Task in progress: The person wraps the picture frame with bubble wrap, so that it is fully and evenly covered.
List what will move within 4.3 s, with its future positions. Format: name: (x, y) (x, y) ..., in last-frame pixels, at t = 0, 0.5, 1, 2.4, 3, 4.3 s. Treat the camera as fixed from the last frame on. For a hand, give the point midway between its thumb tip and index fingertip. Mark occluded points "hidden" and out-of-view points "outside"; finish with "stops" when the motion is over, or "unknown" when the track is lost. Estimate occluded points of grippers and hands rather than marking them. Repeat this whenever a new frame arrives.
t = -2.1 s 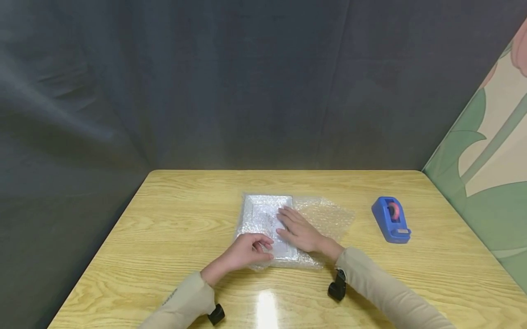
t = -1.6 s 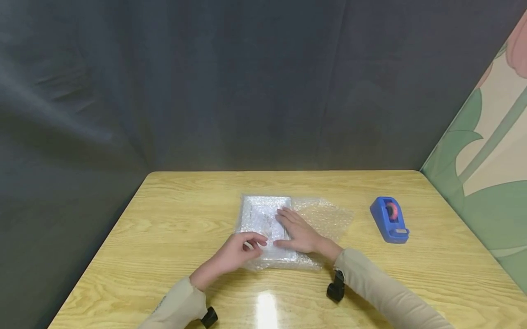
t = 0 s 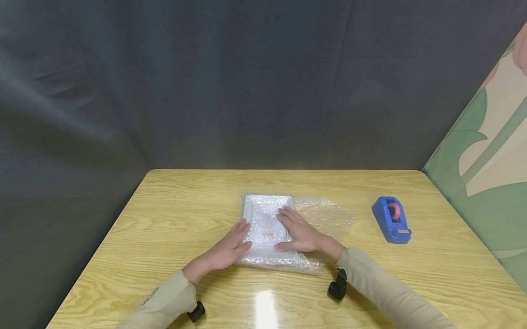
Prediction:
left hand: (256, 233) (260, 233) (262, 233) (265, 232) (267, 233) unknown

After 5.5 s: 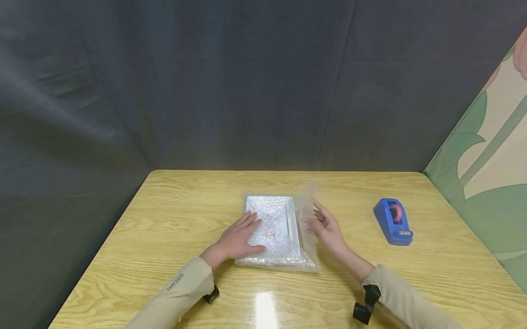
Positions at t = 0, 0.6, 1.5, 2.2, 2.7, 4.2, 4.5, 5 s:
right hand: (317, 210) (301, 209) (279, 224) (275, 226) (295, 221) (282, 219) (300, 219) (382, 216)

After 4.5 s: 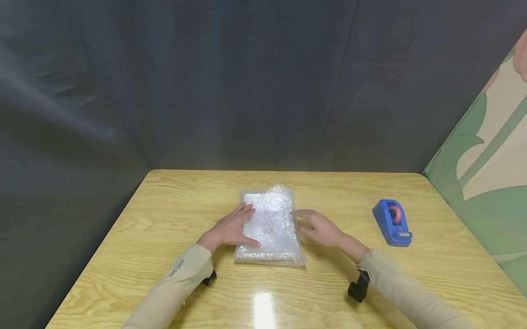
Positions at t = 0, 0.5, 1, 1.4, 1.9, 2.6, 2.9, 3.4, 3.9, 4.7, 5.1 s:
piece of clear tape: hidden hidden hidden hidden hidden (408, 234) (409, 244) (405, 247) (407, 257) (351, 238) (296, 228)
right hand: (300, 220) (382, 217) (411, 225) (407, 233) (410, 234) (418, 239) (422, 250) (413, 255) (412, 256) (354, 237) (304, 228)

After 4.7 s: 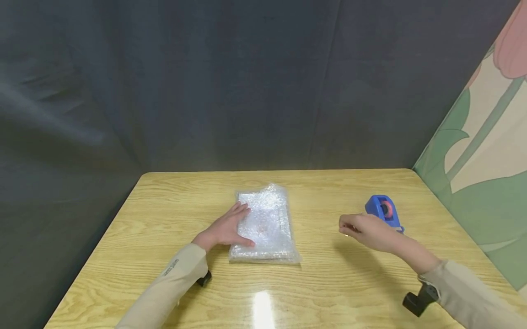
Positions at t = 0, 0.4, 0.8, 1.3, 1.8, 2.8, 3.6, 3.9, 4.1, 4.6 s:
piece of clear tape: (344, 234) (290, 226) (267, 227) (263, 228) stops
right hand: (347, 233) (297, 226) (275, 227) (271, 227) (269, 227) (276, 225) (272, 225) (264, 225) (262, 227) (261, 230)

